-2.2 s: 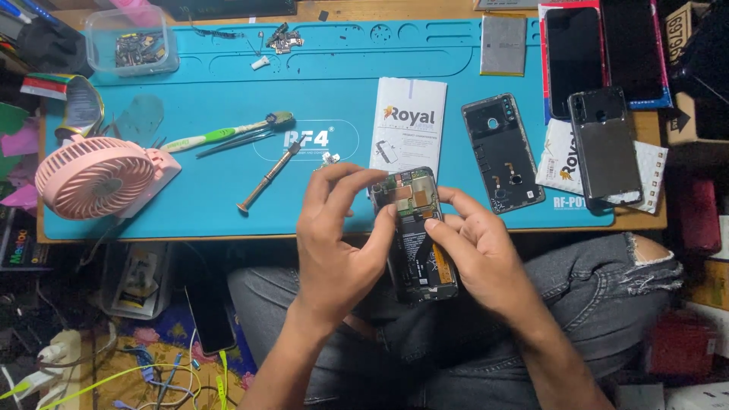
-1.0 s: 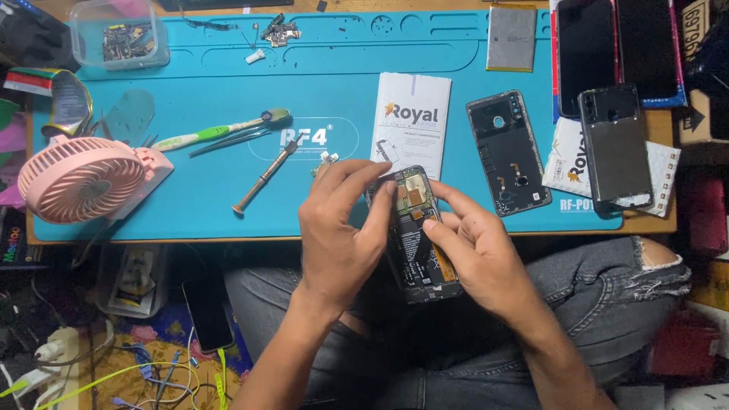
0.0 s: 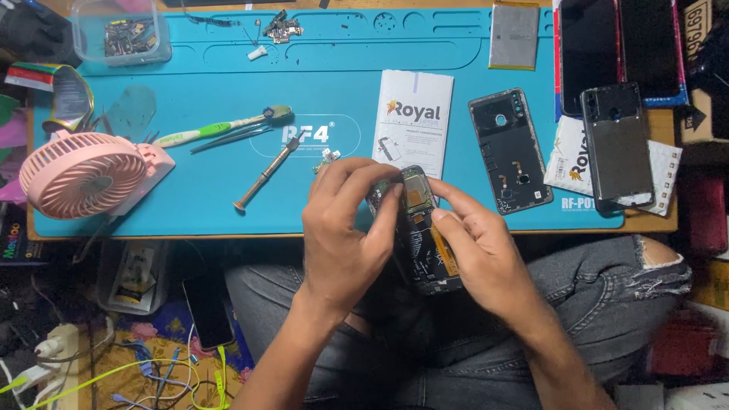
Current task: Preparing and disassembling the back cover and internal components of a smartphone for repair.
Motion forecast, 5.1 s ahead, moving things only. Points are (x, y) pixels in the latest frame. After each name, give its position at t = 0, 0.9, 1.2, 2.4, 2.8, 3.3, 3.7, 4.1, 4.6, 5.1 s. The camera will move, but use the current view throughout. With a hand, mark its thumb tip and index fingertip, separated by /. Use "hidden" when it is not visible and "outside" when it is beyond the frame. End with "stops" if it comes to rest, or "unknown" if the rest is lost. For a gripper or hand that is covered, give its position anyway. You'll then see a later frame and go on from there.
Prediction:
opened smartphone with exposed circuit board and battery: (419, 231) (417, 238) (417, 239) (423, 239) (426, 238) (425, 236) (424, 241) (421, 244) stops
left hand: (393, 183)/(400, 175) (388, 194)/(397, 182) (394, 185)/(399, 175) (401, 197)/(400, 191) (408, 198)/(412, 202) (410, 201)/(415, 195) (399, 190)/(417, 185) (399, 193)/(417, 187) (394, 197)/(414, 197) (397, 193)/(414, 194)
right hand: (443, 212)/(423, 178) (429, 215)/(409, 181) (428, 215)/(410, 178) (430, 221)/(408, 179) (422, 225)/(408, 181) (426, 227)/(413, 181) (422, 223)/(408, 178) (424, 223)/(409, 178) (419, 236)/(403, 187) (421, 230)/(405, 184)

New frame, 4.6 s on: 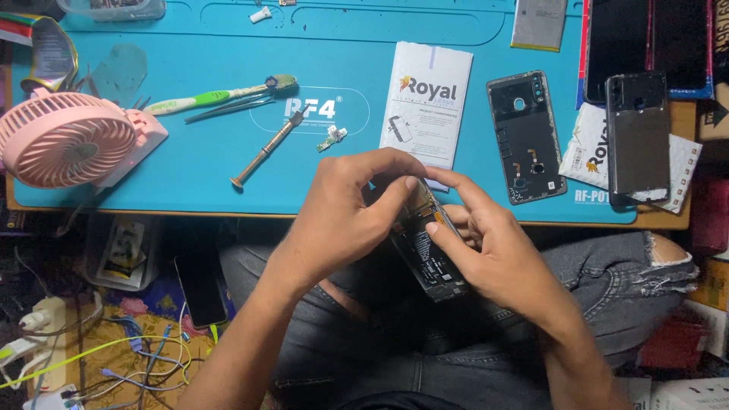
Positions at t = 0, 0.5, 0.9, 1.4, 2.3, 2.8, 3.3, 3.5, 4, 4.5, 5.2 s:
opened smartphone with exposed circuit board and battery: (425, 236) (426, 233) (428, 230) (430, 231) (432, 230) (432, 230) (437, 196) (438, 142) (430, 112) stops
left hand: (407, 181)/(429, 181) (410, 176)/(428, 178) (413, 172)/(430, 173) (415, 178)/(434, 174) (418, 179)/(434, 174) (420, 182)/(435, 166) (419, 147)/(433, 128) (411, 88)/(430, 73) (406, 54)/(422, 42) (406, 54)/(421, 41) (413, 49)/(427, 35)
right hand: (430, 224)/(414, 170) (432, 217)/(417, 167) (434, 210)/(422, 165) (431, 212)/(423, 169) (433, 209)/(429, 192) (437, 206)/(430, 193) (447, 172)/(440, 129) (447, 115)/(434, 81) (443, 97)/(434, 49) (430, 81)/(426, 65) (433, 79)/(436, 70)

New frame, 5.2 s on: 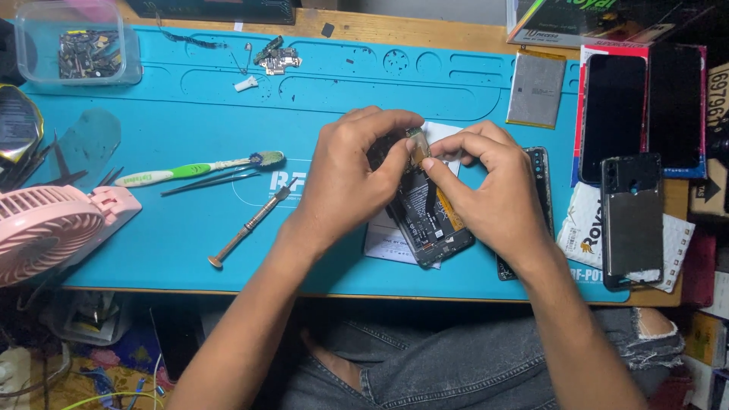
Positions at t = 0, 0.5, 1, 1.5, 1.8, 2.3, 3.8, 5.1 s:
left hand: (407, 140)/(421, 124) (410, 140)/(424, 124) (410, 162)/(426, 128) (409, 163)/(427, 128) (412, 160)/(427, 129) (411, 162)/(426, 129) (408, 156)/(426, 123) (425, 164)/(436, 135)

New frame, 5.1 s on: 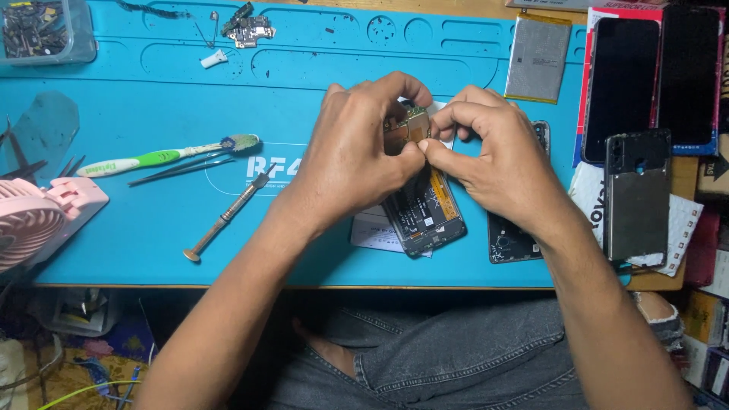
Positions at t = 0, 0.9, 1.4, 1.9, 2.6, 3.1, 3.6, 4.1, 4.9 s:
opened smartphone with exposed circuit board and battery: (418, 181) (411, 182) (411, 180) (411, 181) (408, 177) (405, 176) (417, 171) (406, 244) (431, 276)
left hand: (412, 146)/(424, 113) (402, 131)/(419, 122) (403, 129)/(419, 119) (398, 130)/(416, 123) (386, 119)/(397, 98) (346, 204)/(344, 164) (343, 262)/(342, 233) (354, 219)/(360, 179) (384, 249)/(392, 211)
right hand: (425, 144)/(426, 138) (418, 148)/(424, 144) (420, 146)/(426, 141) (421, 146)/(422, 140) (450, 130)/(431, 113) (400, 206)/(436, 153) (389, 209)/(450, 146) (381, 272)/(414, 196) (480, 234)/(444, 253)

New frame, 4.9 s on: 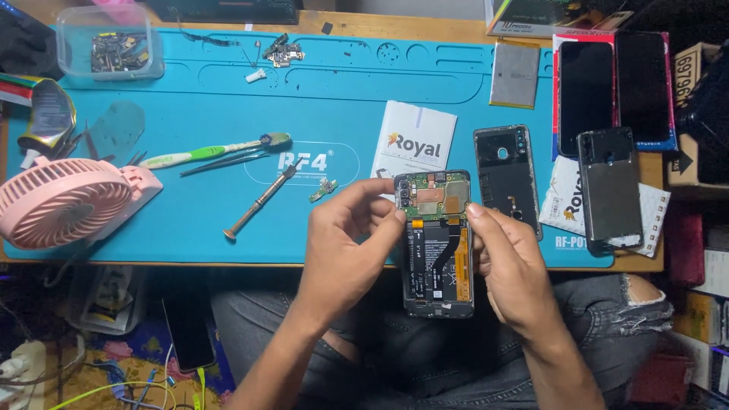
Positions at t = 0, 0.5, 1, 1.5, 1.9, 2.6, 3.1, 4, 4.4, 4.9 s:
left hand: (397, 214)/(403, 185) (416, 219)/(406, 184) (423, 231)/(408, 181) (424, 210)/(416, 191) (425, 213)/(414, 186) (410, 198)/(416, 197) (408, 218)/(417, 184) (400, 219)/(408, 195) (397, 217)/(406, 195) (394, 219)/(403, 180)
right hand: (477, 212)/(447, 231) (466, 208)/(431, 240) (462, 216)/(429, 230) (461, 211)/(430, 212) (447, 218)/(429, 214) (454, 218)/(434, 219) (496, 202)/(467, 213) (498, 213)/(473, 226) (486, 214)/(459, 225) (487, 219)/(462, 225)

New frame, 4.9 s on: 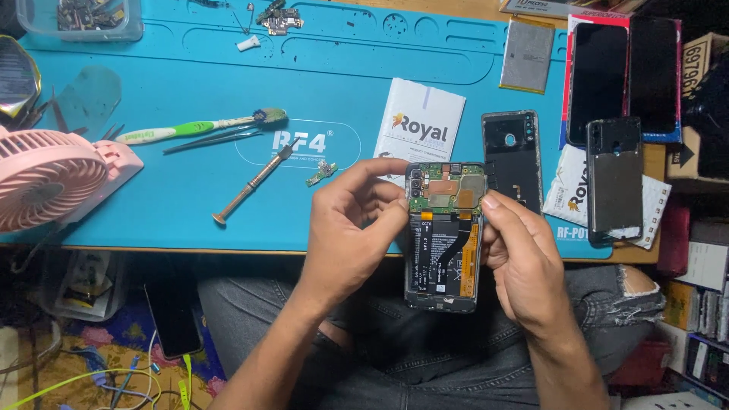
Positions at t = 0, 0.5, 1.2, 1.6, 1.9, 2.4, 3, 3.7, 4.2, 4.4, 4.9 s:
opened smartphone with exposed circuit board and battery: (444, 236) (441, 217) (440, 221) (443, 228) (439, 232) (440, 234) (437, 232) (436, 230) (438, 228) stops
left hand: (399, 205)/(411, 163) (397, 187)/(406, 146) (442, 179)/(425, 158) (438, 179)/(426, 166) (440, 182)/(434, 176) (437, 179)/(434, 179) (435, 187)/(431, 171) (437, 196)/(424, 165) (431, 192)/(432, 163) stops
right hand: (492, 207)/(465, 213) (485, 181)/(463, 212) (473, 174)/(438, 220) (466, 180)/(434, 223) (463, 187)/(430, 222) (464, 195)/(436, 218) (446, 214)/(443, 183) (444, 212)/(442, 183) (453, 201)/(447, 182) (455, 198)/(449, 180) (455, 200)/(449, 175)

